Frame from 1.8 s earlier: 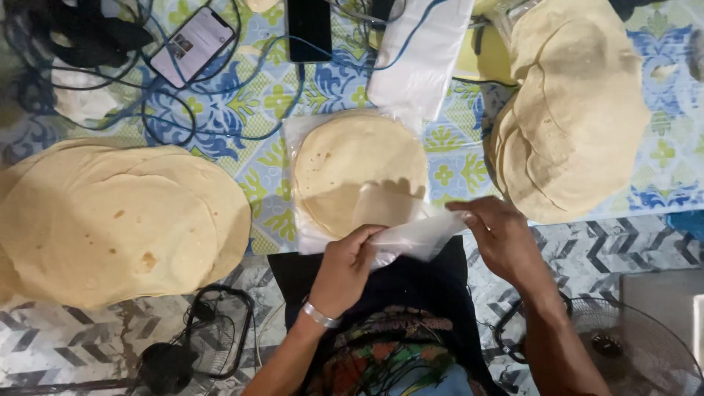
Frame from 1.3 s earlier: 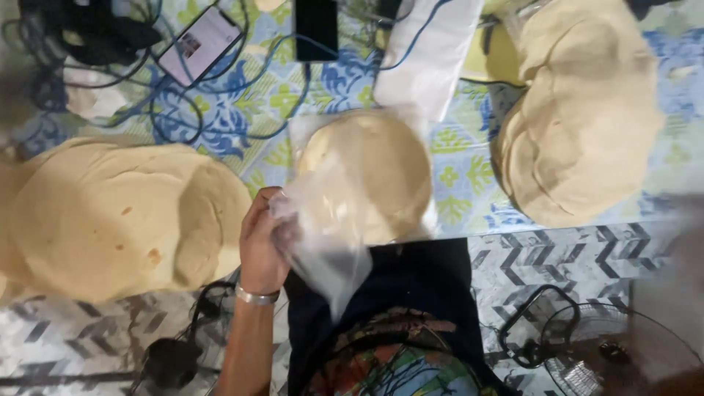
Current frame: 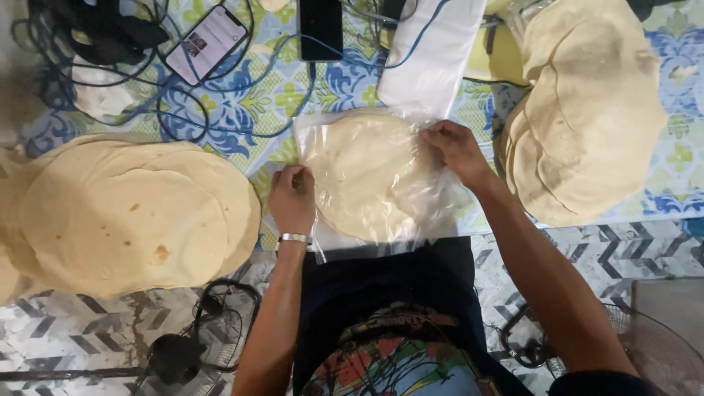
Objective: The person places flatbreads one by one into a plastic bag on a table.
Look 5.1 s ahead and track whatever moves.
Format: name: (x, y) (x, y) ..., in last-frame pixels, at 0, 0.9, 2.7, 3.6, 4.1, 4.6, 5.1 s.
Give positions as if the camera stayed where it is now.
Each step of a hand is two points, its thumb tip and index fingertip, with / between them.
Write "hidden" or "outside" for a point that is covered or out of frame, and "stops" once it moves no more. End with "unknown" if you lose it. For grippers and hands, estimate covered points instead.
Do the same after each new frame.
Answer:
clear plastic sheet: (368, 183) (365, 176) (387, 182) hidden hidden hidden hidden
clear plastic sheet: (438, 204) (440, 238) (628, 322) (430, 245) (452, 269) (436, 274) (375, 262)
round flatbread: (605, 110) (605, 110) outside (373, 185) stops
left hand: (306, 171)/(301, 169) (365, 201)/(351, 163) (433, 242)/(433, 224) (320, 200)/(306, 184) (385, 219)/(372, 181) (413, 281)/(414, 243) (383, 237)/(376, 219)
right hand: (425, 133)/(429, 142) (403, 223)/(417, 159) (674, 257)/(661, 239) (449, 168)/(450, 165) (491, 202)/(479, 203) (496, 192)/(484, 193) (421, 240)/(423, 200)

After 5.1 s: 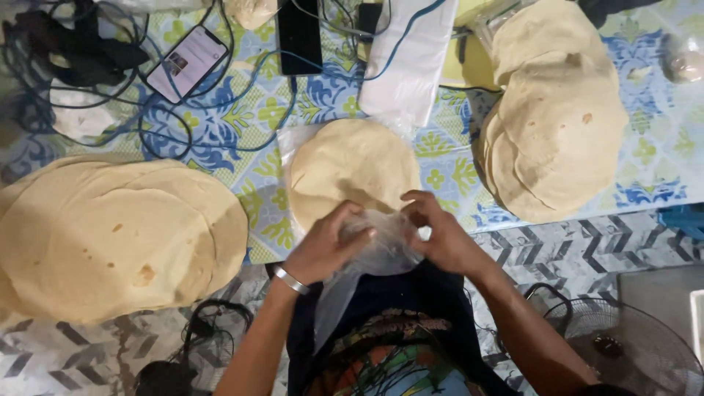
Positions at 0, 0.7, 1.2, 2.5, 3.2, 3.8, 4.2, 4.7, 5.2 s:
clear plastic sheet: (363, 259) (366, 208) (358, 184) (361, 189) (362, 187) (362, 187) (362, 187) hidden hidden
round flatbread with brown spot: (567, 132) (567, 132) (567, 132) (567, 132) (621, 122) (461, 238) (368, 206) (363, 189) (358, 185)
left hand: (370, 234)/(363, 217) (312, 183)/(298, 162) (297, 175)/(276, 149) (352, 185)/(332, 146) (346, 254)/(337, 234) (394, 237)/(398, 228) (318, 221)/(306, 192) (307, 196)/(306, 178) (359, 182)/(347, 151)
right hand: (408, 237)/(409, 198) (424, 173)/(424, 168) (405, 124)/(409, 125) (370, 188)/(392, 146) (655, 126)/(662, 119) (542, 210)/(526, 193) (430, 182)/(421, 181) (414, 172)/(428, 158) (389, 138)/(397, 125)

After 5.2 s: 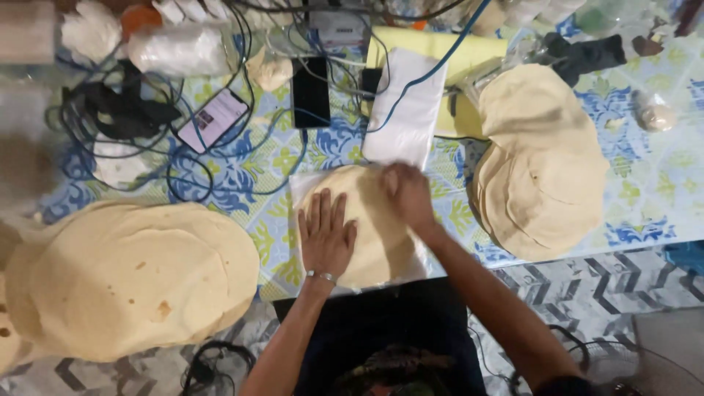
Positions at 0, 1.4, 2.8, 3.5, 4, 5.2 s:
clear plastic sheet: hidden (421, 238) (350, 254) (344, 226) stops
clear plastic sheet: hidden (472, 223) (445, 284) (436, 244) (478, 252) (626, 181)
round flatbread: (532, 110) (532, 110) (532, 110) (532, 110) (532, 110) (650, 163)
left hand: (353, 222)/(341, 194) (375, 229)/(373, 223) (297, 213)/(293, 206) (290, 186)/(287, 187) (271, 229)/(260, 219) (386, 275)/(383, 259)
right hand: (379, 181)/(385, 169) (532, 211)/(529, 213) (404, 222)/(405, 225) (398, 180)/(403, 185) (463, 187)/(472, 182) (642, 108)/(660, 92)

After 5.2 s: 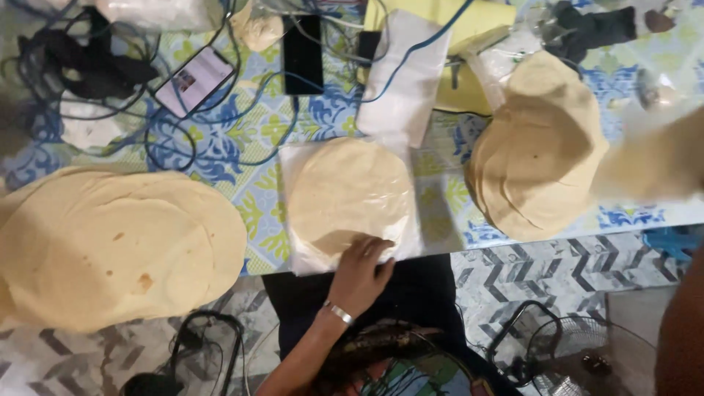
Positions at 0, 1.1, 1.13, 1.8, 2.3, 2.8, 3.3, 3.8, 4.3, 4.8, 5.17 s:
clear plastic sheet: (632, 176) (435, 285) (439, 283) (417, 256) (405, 276) (379, 273) (356, 220) (358, 215) (356, 209) (356, 216) (356, 216)
round flatbread: (662, 160) (359, 213) stops
round flatbread: (556, 137) (556, 137) (556, 137) (556, 137) (556, 137) (556, 137) (556, 137) (556, 137) (556, 137) (556, 137) (590, 166)
left hand: (392, 260)/(390, 244) (344, 230)/(336, 215) (358, 231)/(348, 210) (395, 271)/(388, 268) (377, 267)/(386, 253) (326, 230)/(328, 236) (295, 182)/(291, 172) (292, 170)/(279, 155) (354, 214)/(339, 181) (297, 250)/(282, 231) (327, 279)/(320, 261)
right hand: (659, 103)/(679, 88) (419, 203)/(427, 201) (421, 203)/(429, 201) (439, 225)/(433, 226) (438, 234)/(450, 188) (425, 216)/(419, 221) (406, 168)/(407, 173) (404, 158)/(405, 164) (362, 201)/(370, 164) (531, 157)/(565, 138) (545, 144)/(551, 143)

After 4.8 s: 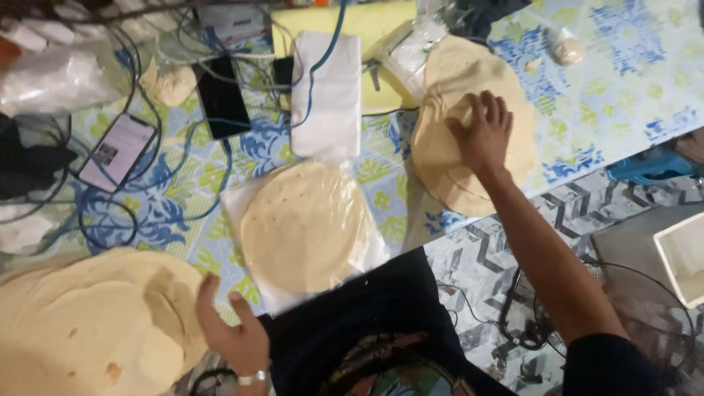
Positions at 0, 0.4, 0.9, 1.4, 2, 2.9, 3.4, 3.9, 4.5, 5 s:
round flatbread: (489, 121) (498, 119) (500, 107) (615, 76) (333, 261) (300, 236) (294, 239) stops
clear plastic sheet: hidden hidden hidden hidden hidden hidden hidden (341, 98) (311, 192) (332, 198)
clear plastic sheet: hidden hidden hidden hidden hidden hidden hidden (352, 96) (323, 189) (451, 153)
left hand: (236, 293)/(215, 280) (279, 309)/(266, 295) (281, 306)/(272, 292) (316, 299)/(312, 284) (287, 291)/(294, 276) (294, 248)/(276, 228) (306, 246)/(288, 220) (294, 247)/(275, 222) (380, 210)/(377, 204) (289, 224)/(290, 220)
right hand: (448, 125)/(472, 98) (456, 109)/(461, 106) (498, 98)/(507, 93) (657, 49)/(643, 49) (384, 224)/(379, 214) (330, 231)/(329, 204) (321, 146)/(333, 140) (381, 91)/(379, 94) (391, 203)/(399, 201) (577, 109)/(576, 121)

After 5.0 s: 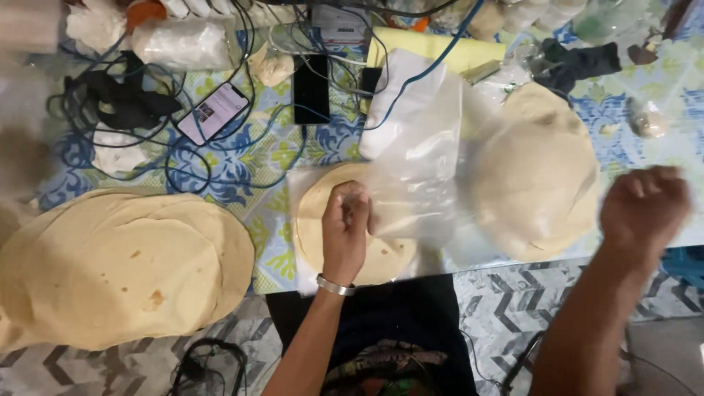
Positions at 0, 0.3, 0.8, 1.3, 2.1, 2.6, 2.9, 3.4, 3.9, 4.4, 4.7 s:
clear plastic sheet: (412, 187) (391, 228) (355, 223) (405, 330) (351, 246) (354, 223) stops
clear plastic sheet: (517, 187) (449, 225) (521, 176) (491, 342) (421, 250) (428, 232) (427, 229) (431, 248) (447, 286) (495, 254) (494, 248)
round flatbread: (548, 187) (548, 187) (548, 187) (548, 187) (548, 187) (548, 187) (548, 187) (548, 187) (548, 187) (550, 181) (566, 182)
left hand: (366, 199)/(366, 196) (380, 210)/(388, 214) (294, 246)/(319, 236) (372, 324)/(363, 343) (306, 203)/(311, 203) (297, 184)/(288, 172) (298, 182)/(285, 169) (326, 213)/(316, 192) (373, 244)/(349, 202) (389, 264)/(375, 228) (381, 275)/(371, 247)
right hand: (666, 177)/(662, 187) (509, 204)/(511, 182) (574, 211)/(582, 193) (493, 344)/(447, 247) (404, 202)/(397, 192) (407, 176)/(406, 176) (404, 166)/(407, 169) (412, 183)/(410, 189) (426, 231)/(425, 230) (508, 200)/(518, 199) (547, 195)/(561, 193)

